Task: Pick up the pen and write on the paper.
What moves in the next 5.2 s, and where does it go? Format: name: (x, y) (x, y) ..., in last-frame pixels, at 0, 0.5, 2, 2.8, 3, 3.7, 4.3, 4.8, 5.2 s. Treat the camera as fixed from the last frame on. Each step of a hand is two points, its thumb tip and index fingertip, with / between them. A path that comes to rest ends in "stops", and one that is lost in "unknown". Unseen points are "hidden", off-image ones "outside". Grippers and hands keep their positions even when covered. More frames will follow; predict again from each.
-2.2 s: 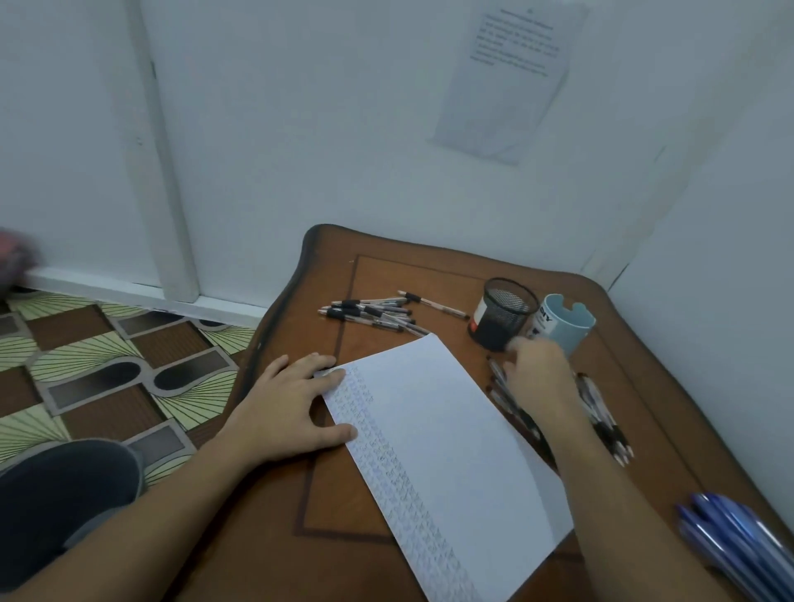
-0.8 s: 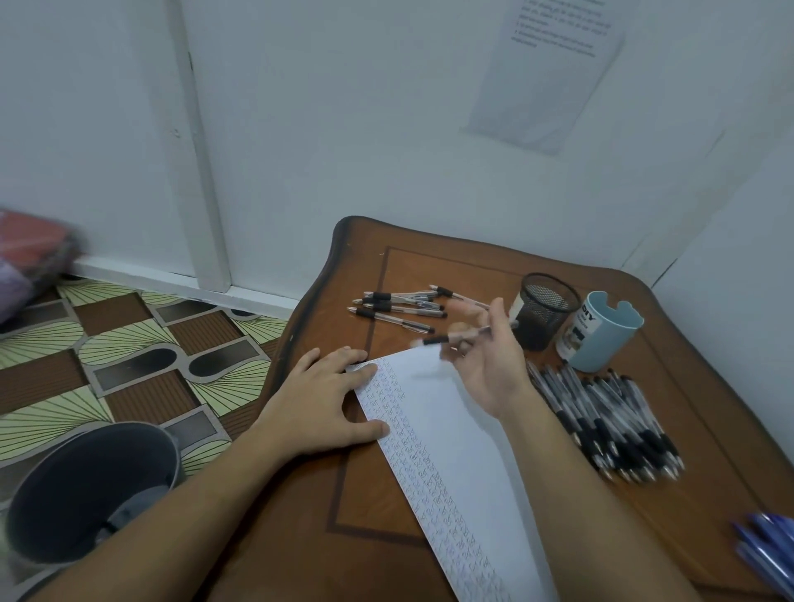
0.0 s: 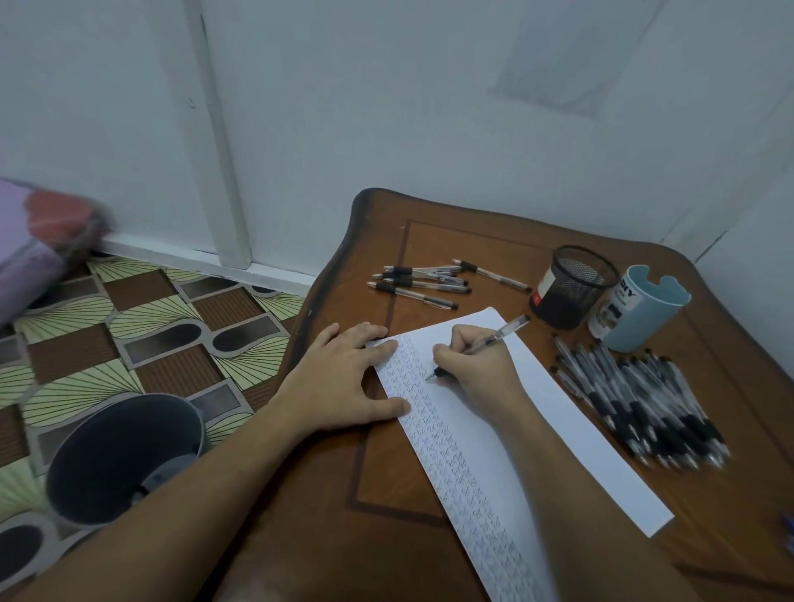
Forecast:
clear pen with black grip: (479, 346) (478, 348) (481, 346) (496, 332) (558, 337) hidden hidden hidden hidden
clear pen with black grip: (413, 294) (413, 294) (413, 294) (413, 294) (413, 294) (413, 294) (507, 294) (499, 324) (499, 344)
right hand: (436, 351)/(457, 367) (433, 353)/(459, 366) (439, 347)/(455, 364) (493, 309)/(476, 313) (552, 336)/(546, 337) (469, 303)/(466, 291) (519, 255)/(515, 251) (527, 285)/(476, 301) (478, 321)/(458, 335)

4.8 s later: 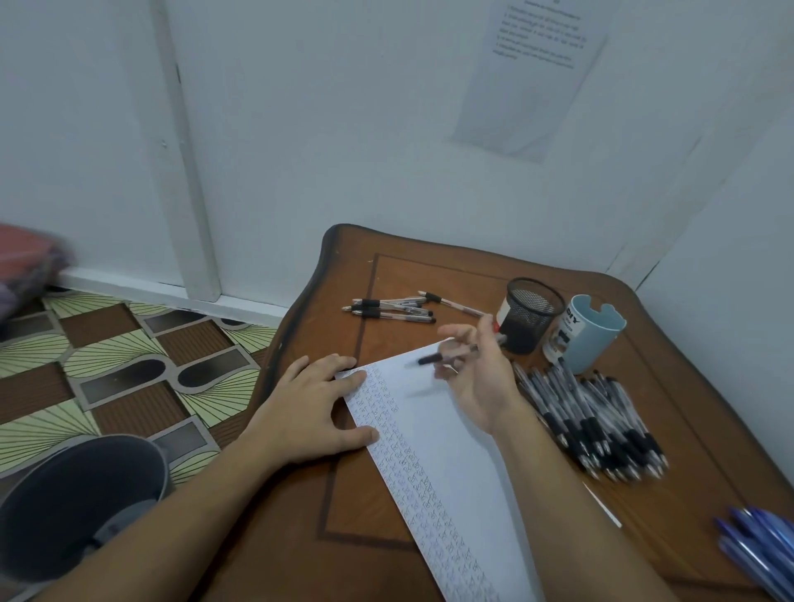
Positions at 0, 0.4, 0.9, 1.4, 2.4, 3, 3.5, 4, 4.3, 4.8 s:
clear pen with black grip: (457, 353) (457, 371) (445, 381) (446, 381) (447, 380) (477, 366) (454, 378) (580, 378) hidden hidden
right hand: (481, 316)/(437, 332) (438, 350)/(421, 364) (403, 383)/(422, 403) (404, 384)/(419, 405) (411, 384)/(432, 403) (460, 337)/(437, 374) (455, 351)/(437, 355) (577, 373)/(576, 360) (586, 384)/(588, 370) (426, 321)/(426, 310)

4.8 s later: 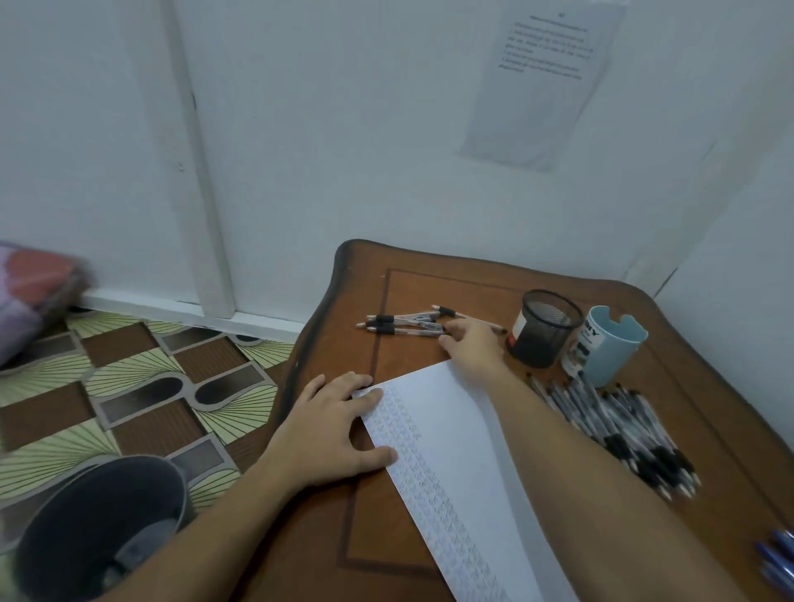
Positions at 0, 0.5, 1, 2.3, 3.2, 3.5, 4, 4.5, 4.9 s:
clear pen with black grip: (407, 331) (497, 347) (482, 396) (467, 406) (471, 405) (471, 406) (493, 398) (481, 397) (546, 405)
clear pen with black grip: (411, 324) (566, 486) stops
right hand: (440, 336)/(440, 325) (507, 298)/(505, 297) (505, 339)/(472, 353) (423, 410)/(449, 425) (427, 409)/(453, 425) (429, 411)/(456, 424) (449, 379)/(454, 406) (472, 358)/(450, 361) (548, 412)/(534, 388)

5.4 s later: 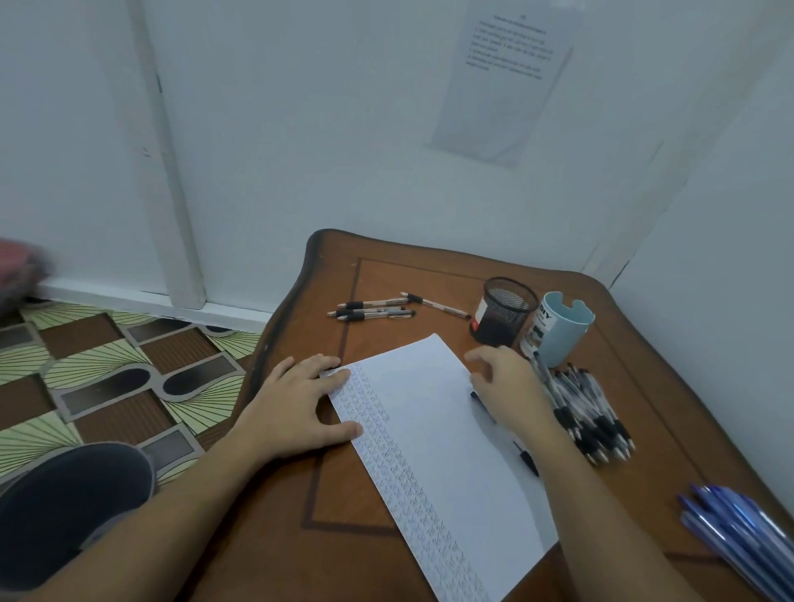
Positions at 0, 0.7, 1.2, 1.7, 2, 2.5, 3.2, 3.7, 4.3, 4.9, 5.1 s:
clear pen with black grip: (376, 315) (373, 314) (445, 349) (432, 354) (441, 376) (435, 389) (431, 391) (436, 389) (435, 389) (445, 382) (437, 385)
right hand: (476, 371)/(464, 353) (405, 321)/(410, 317) (454, 288)/(447, 294) (478, 327)/(420, 342) (421, 353)/(423, 372) (392, 391)/(419, 405) (393, 393)/(417, 410) (397, 394)/(419, 409) (399, 392)/(425, 407) (456, 342)/(432, 362) (438, 356)/(424, 368)

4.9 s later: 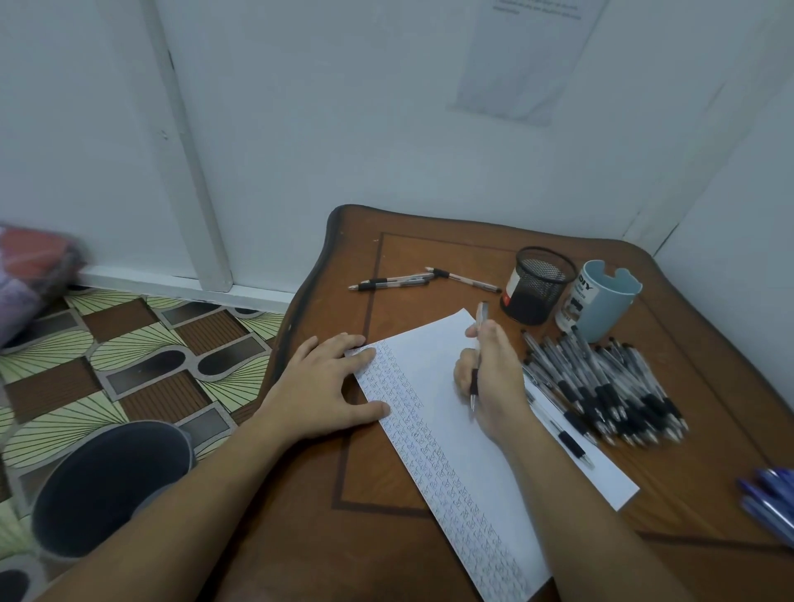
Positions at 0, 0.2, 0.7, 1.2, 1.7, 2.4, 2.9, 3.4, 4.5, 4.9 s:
clear pen with black grip: (478, 360) (469, 363) (538, 362) hidden hidden hidden hidden (551, 408) stops
clear pen with black grip: (388, 285) (388, 285) (388, 285) (388, 285) (389, 285) (474, 342) (478, 347) (472, 372) stops
right hand: (488, 318)/(462, 339) (469, 332)/(454, 346) (538, 364)/(539, 370) (455, 316)/(442, 306) (423, 293)/(418, 293) (462, 279)/(471, 287) (466, 322)/(459, 345) (424, 372)/(452, 388) (428, 381)/(457, 391) (431, 379)/(459, 390)

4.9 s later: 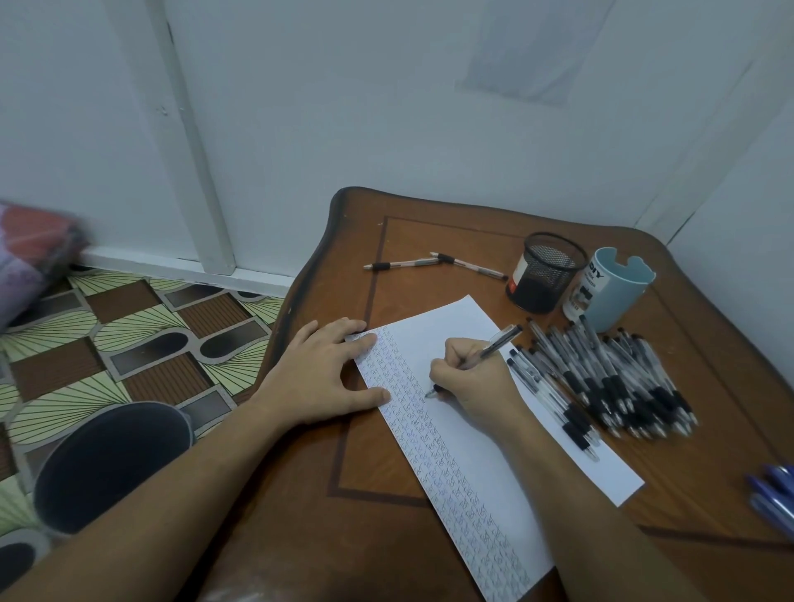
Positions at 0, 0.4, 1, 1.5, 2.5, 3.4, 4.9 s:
clear pen with black grip: (475, 360) (477, 360) (488, 349) (502, 333) hidden hidden hidden
clear pen with black grip: (402, 264) (402, 264) (402, 264) (402, 264) (402, 262) (485, 342) (482, 369)
right hand: (433, 366)/(462, 379) (436, 370)/(470, 374) (491, 308)/(467, 324) (499, 326)/(480, 319) (432, 266)/(422, 248) (494, 267)/(486, 285) (430, 373)/(462, 390)

